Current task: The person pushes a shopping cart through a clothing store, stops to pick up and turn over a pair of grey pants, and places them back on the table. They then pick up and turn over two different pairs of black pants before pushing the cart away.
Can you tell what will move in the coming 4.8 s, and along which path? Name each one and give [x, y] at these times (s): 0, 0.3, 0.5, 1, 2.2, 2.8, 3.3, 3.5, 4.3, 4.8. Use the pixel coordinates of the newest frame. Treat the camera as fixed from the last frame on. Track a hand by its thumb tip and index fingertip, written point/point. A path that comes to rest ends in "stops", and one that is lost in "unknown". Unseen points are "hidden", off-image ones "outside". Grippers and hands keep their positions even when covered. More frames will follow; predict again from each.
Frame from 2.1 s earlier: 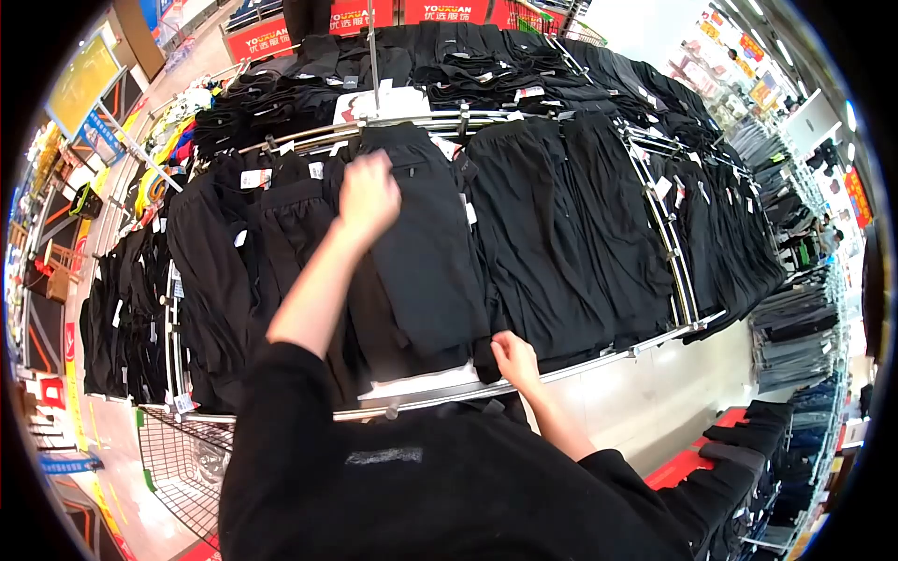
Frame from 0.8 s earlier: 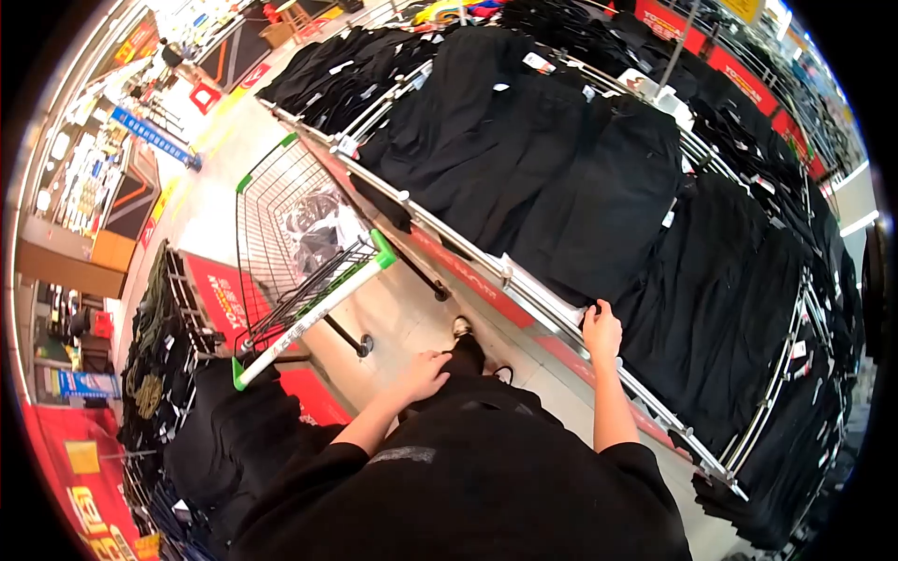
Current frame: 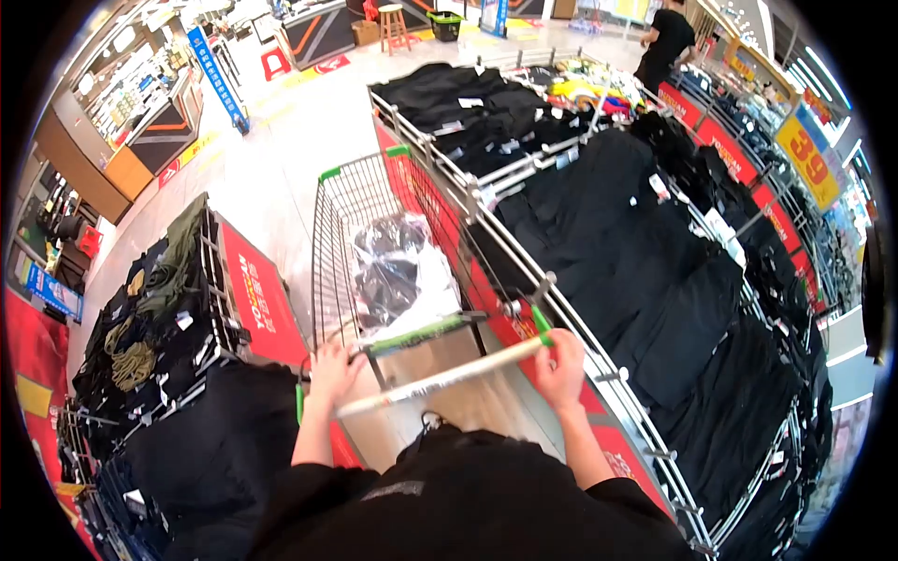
wire shopping cart with green trim: [396, 278] [380, 258] [368, 248] [347, 204] [272, 132] [251, 123] [246, 109] [242, 103] [214, 117] [185, 140]
left hand: [364, 361]/[349, 347] [360, 360]/[347, 350] [354, 359]/[341, 347] [337, 322]/[328, 316] [276, 206]/[262, 212] [258, 177]/[247, 183] [251, 158]/[246, 167] [249, 153]/[244, 162] [236, 167]/[233, 177] [214, 168]/[211, 175]
right hand: [544, 350]/[550, 337] [468, 351]/[473, 323] [454, 347]/[457, 312] [429, 291]/[434, 272] [320, 185]/[334, 176] [292, 157]/[307, 148] [292, 137]/[293, 139] [286, 131]/[287, 132] [257, 130]/[258, 133] [228, 142]/[230, 140]

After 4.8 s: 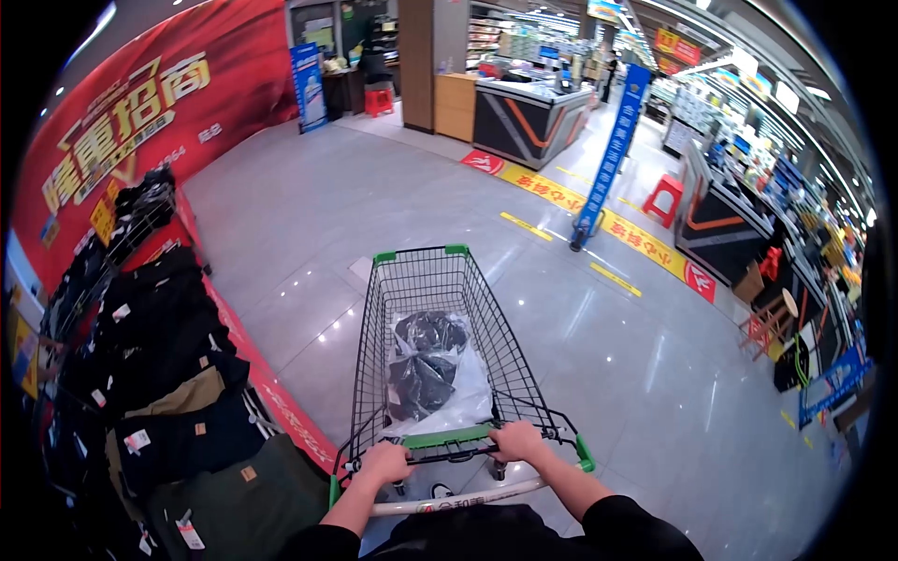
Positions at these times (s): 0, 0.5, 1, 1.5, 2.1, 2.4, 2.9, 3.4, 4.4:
wire shopping cart with green trim: [435, 362] [400, 316] [382, 278] [365, 260] [341, 247] [351, 242] [365, 239] [383, 257] [511, 326]
left hand: [416, 468]/[405, 459] [403, 412]/[389, 407] [402, 364]/[382, 365] [376, 339]/[369, 341] [371, 303]/[363, 304] [377, 295]/[368, 294] [403, 288]/[396, 288] [440, 302]/[436, 303] [594, 338]/[587, 346]
right hand: [487, 456]/[498, 442] [468, 392]/[475, 378] [452, 337]/[456, 324] [434, 312]/[438, 302] [415, 272]/[417, 258] [416, 260]/[420, 246] [434, 254]/[434, 242] [456, 261]/[454, 248] [567, 286]/[552, 276]

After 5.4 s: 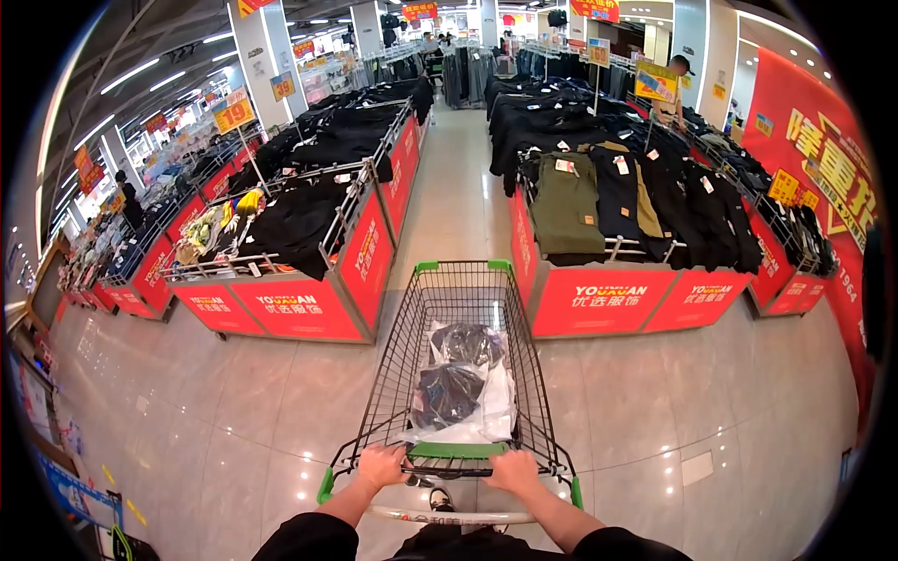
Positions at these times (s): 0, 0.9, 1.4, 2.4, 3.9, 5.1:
wire shopping cart with green trim: [460, 373] [421, 281] [417, 248] [411, 200] [427, 145] [436, 120]
left hand: [408, 467]/[398, 460] [392, 352]/[385, 341] [393, 304]/[388, 296] [397, 232]/[396, 226] [409, 169]/[407, 166] [424, 135]/[422, 133]
right hand: [482, 481]/[499, 467] [454, 358]/[467, 345] [452, 305]/[463, 294] [443, 231]/[453, 222] [440, 167]/[449, 166] [448, 135]/[455, 134]

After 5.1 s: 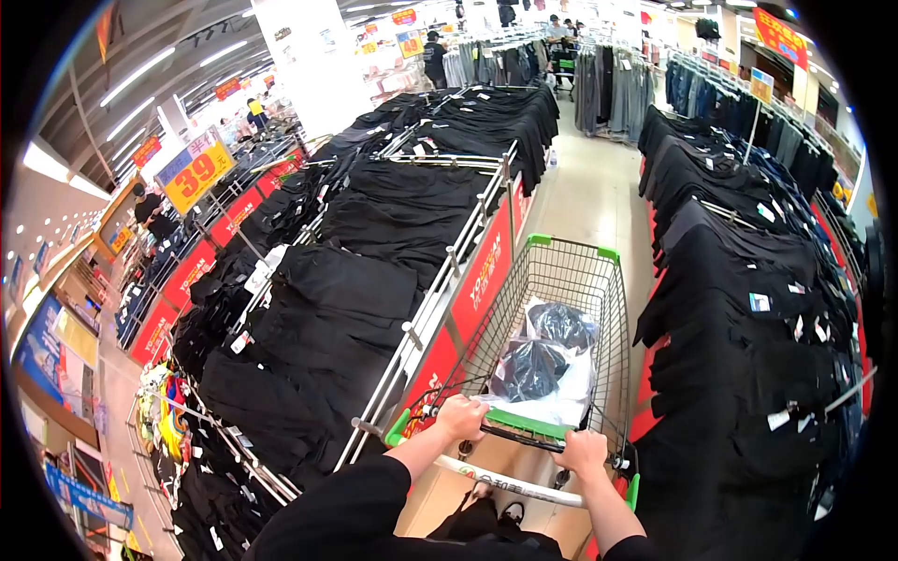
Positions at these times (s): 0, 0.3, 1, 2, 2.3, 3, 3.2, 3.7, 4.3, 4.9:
wire shopping cart with green trim: [544, 353] [547, 318] [574, 236] [594, 178] [594, 164] [591, 143] [596, 136] [604, 129] [599, 120] [596, 121]
left hand: [485, 422]/[481, 413] [496, 382]/[493, 374] [532, 287]/[528, 278] [555, 211]/[553, 202] [562, 185]/[558, 182] [573, 155]/[571, 151] [577, 145]/[576, 141] [586, 134]/[585, 131] [588, 128]/[586, 125] [590, 124]/[588, 122]
right hand: [551, 449]/[572, 446] [562, 409]/[582, 407] [585, 305]/[602, 306] [599, 217]/[612, 219] [603, 202]/[612, 201] [604, 161]/[614, 161] [607, 153]/[617, 154] [613, 142]/[622, 144] [614, 134]/[622, 135] [616, 133]/[622, 129]

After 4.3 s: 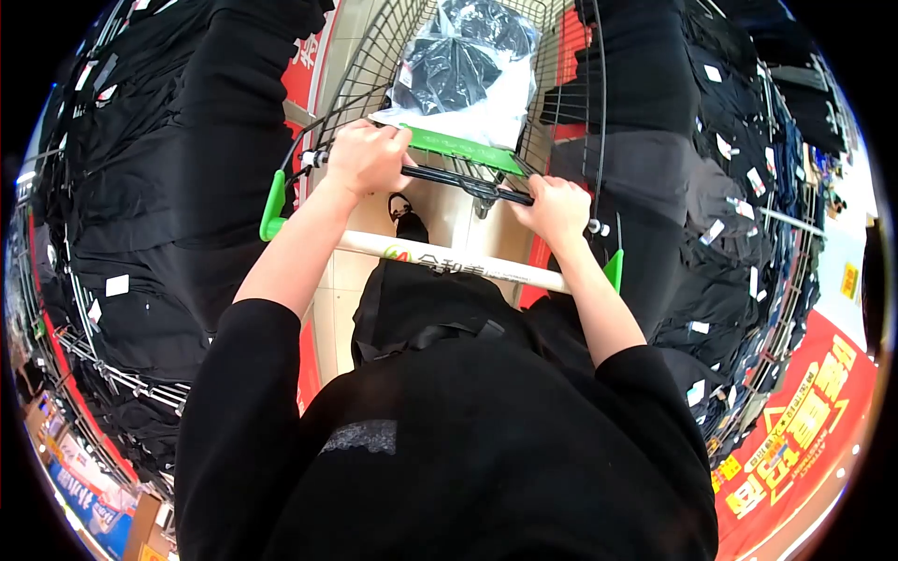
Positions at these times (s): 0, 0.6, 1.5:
wire shopping cart with green trim: [463, 87] [456, 51] [469, 35]
left hand: [403, 156]/[395, 149] [422, 89]/[416, 75] [431, 58]/[430, 47]
right hand: [506, 191]/[538, 194] [524, 133]/[553, 129] [532, 100]/[560, 98]

